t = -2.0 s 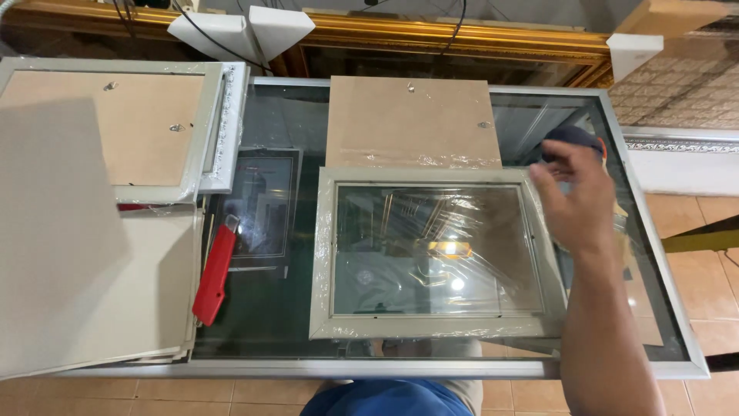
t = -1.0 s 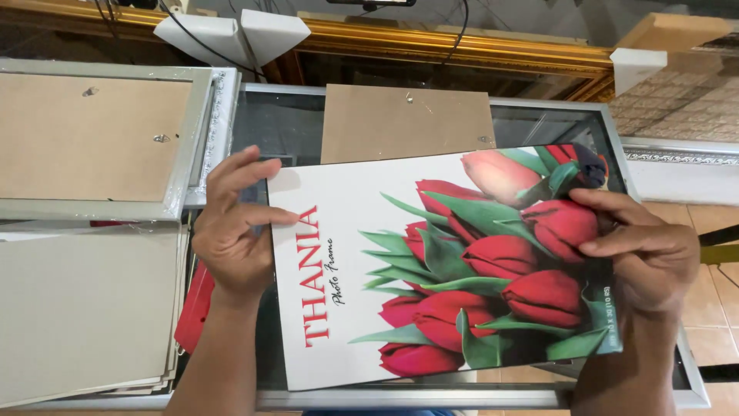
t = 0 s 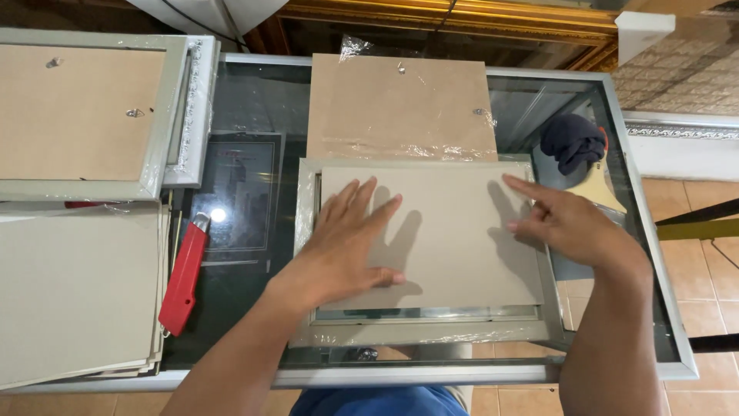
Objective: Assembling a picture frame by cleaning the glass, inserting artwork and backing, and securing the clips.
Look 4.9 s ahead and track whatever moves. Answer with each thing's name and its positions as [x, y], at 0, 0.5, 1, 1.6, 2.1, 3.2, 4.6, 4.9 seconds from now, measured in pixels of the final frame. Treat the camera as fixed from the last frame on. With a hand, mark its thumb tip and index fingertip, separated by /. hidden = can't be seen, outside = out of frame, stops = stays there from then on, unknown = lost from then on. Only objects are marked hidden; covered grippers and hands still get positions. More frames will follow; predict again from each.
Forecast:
brown backing board: [401, 111] [401, 111] [401, 111] [401, 111] [401, 111] [401, 111] [449, 289] [415, 276]
clear plastic film: [398, 127] [398, 127] [392, 103] [387, 136] [401, 219] [408, 236] [399, 182] [399, 182]
left hand: [400, 281]/[396, 198] [404, 298]/[398, 215] [415, 310]/[404, 221] [414, 300]/[405, 220] [398, 273]/[391, 224] [409, 354]/[415, 291] outside/[421, 367] unknown
right hand: [509, 227]/[507, 191] [486, 230]/[487, 204] [437, 110]/[450, 50] [421, 130]/[441, 138] [454, 258]/[443, 200] [459, 190]/[458, 162] [481, 198]/[491, 203] [478, 322]/[451, 252]

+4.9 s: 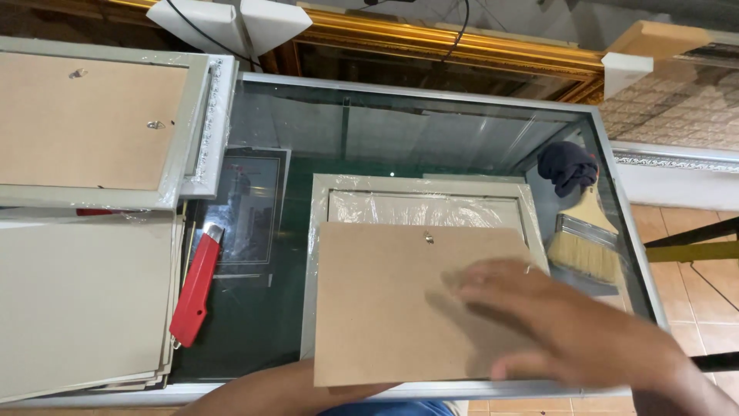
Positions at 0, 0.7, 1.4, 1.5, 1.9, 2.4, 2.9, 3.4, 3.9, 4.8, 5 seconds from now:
white ornate picture frame: [425, 214] [425, 214] [427, 271] [423, 274] [423, 274] [423, 274] [420, 269] [420, 267] [420, 275] stops
brown backing board: [427, 303] [428, 270] [428, 270] [424, 274] stops
right hand: [489, 349]/[459, 278] [452, 346]/[422, 267] [482, 325]/[515, 259] [478, 328]/[510, 261] [475, 352]/[498, 268] [488, 321]/[493, 275] [486, 199]/[486, 195] [485, 205]/[486, 198] [517, 264]/[531, 260] [509, 325]/[510, 314] [495, 352]/[493, 339]

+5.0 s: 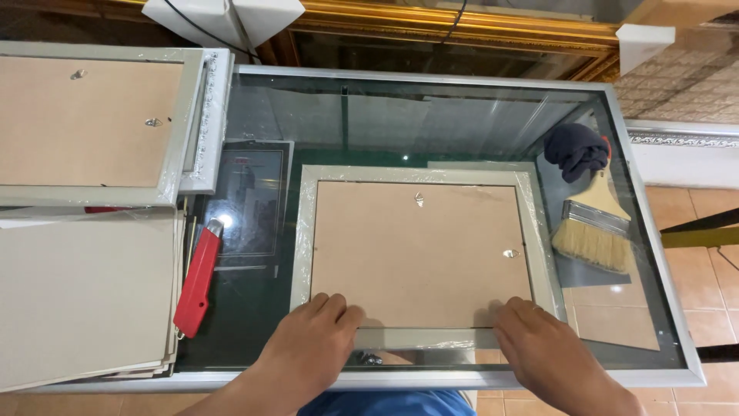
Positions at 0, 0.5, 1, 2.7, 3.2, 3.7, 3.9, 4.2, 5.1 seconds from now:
tulip print insert sheet: hidden hidden hidden [419, 221] [703, 260] hidden hidden hidden [496, 240]
white ornate picture frame: [421, 254] [421, 256] [420, 255] [415, 228] [691, 261] hidden hidden hidden [498, 240]
left hand: [350, 335]/[351, 322] [354, 328]/[348, 327] [331, 271]/[309, 259] [295, 188]/[264, 177] [343, 207]/[310, 160] stops
right hand: [500, 334]/[498, 321] [489, 332]/[489, 325] [512, 274]/[531, 258] [555, 238]/[536, 242] [737, 346]/[708, 317] unknown

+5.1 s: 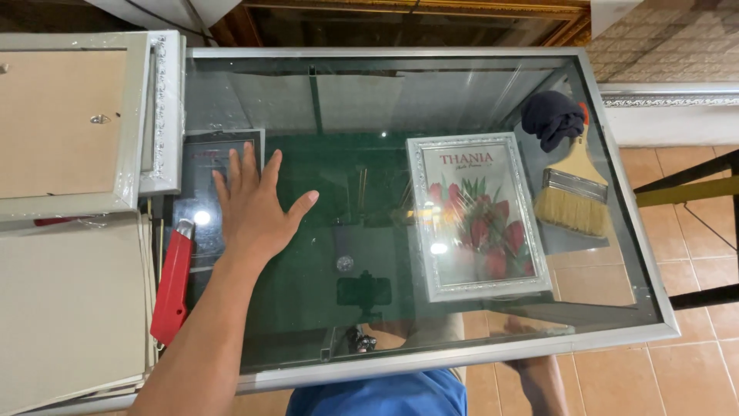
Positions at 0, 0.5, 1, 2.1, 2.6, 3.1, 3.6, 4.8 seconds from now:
picture frame with brown backing: [55, 124] [55, 124] [55, 124] [6, 121] [314, 203] [399, 226] [391, 233] [393, 237]
red utility knife: [172, 283] [172, 283] [172, 283] [172, 283] [172, 283] [172, 283] [172, 283] [382, 132]
left hand: [315, 195]/[275, 150] [316, 191]/[276, 148] [260, 168]/[239, 140] outside [311, 277]/[284, 253] [399, 312]/[396, 295] [394, 358]/[392, 336] [390, 135]/[383, 113]
right hand: [511, 322]/[497, 330] [421, 162]/[434, 126] [414, 171]/[424, 136] [419, 169]/[430, 137] [478, 137]/[456, 126] [500, 145]/[494, 139] [482, 168]/[492, 142] [488, 162]/[492, 143]

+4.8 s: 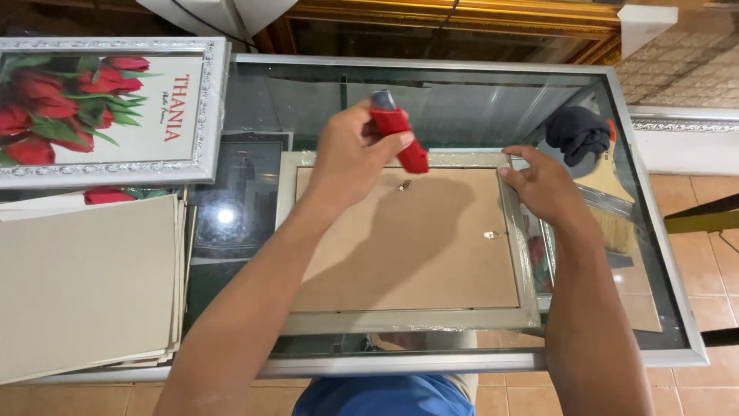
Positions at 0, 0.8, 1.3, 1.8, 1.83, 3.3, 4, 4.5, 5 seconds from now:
red utility knife: [397, 132] [479, 169] [493, 164] [507, 158] [507, 158] [355, 164] [260, 229] [243, 288] [225, 372]
left hand: [406, 137]/[400, 116] [458, 173]/[450, 173] [487, 154]/[486, 149] [472, 163]/[464, 164] [475, 163]/[465, 163] [325, 170]/[322, 169] [274, 187]/[276, 188] [273, 239]/[274, 230] [261, 306]/[267, 302]

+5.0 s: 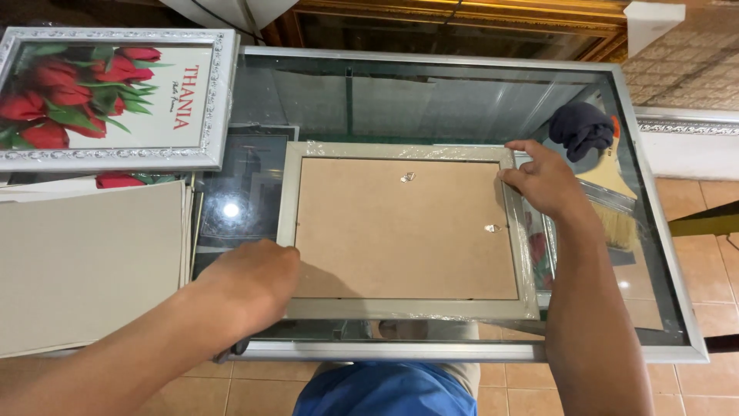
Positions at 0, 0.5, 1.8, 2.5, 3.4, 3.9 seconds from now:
red utility knife: [234, 344] [332, 250] [463, 291] hidden [187, 278] [370, 206]
left hand: [269, 290]/[274, 287] [313, 258]/[326, 246] [490, 265]/[486, 257] [505, 285]/[496, 283] [264, 294]/[257, 295] [374, 186]/[363, 172]
right hand: [503, 175]/[509, 148] [502, 176]/[507, 149] [508, 168]/[509, 146] [503, 169]/[507, 144] [497, 172]/[506, 145] [454, 192]/[461, 153]

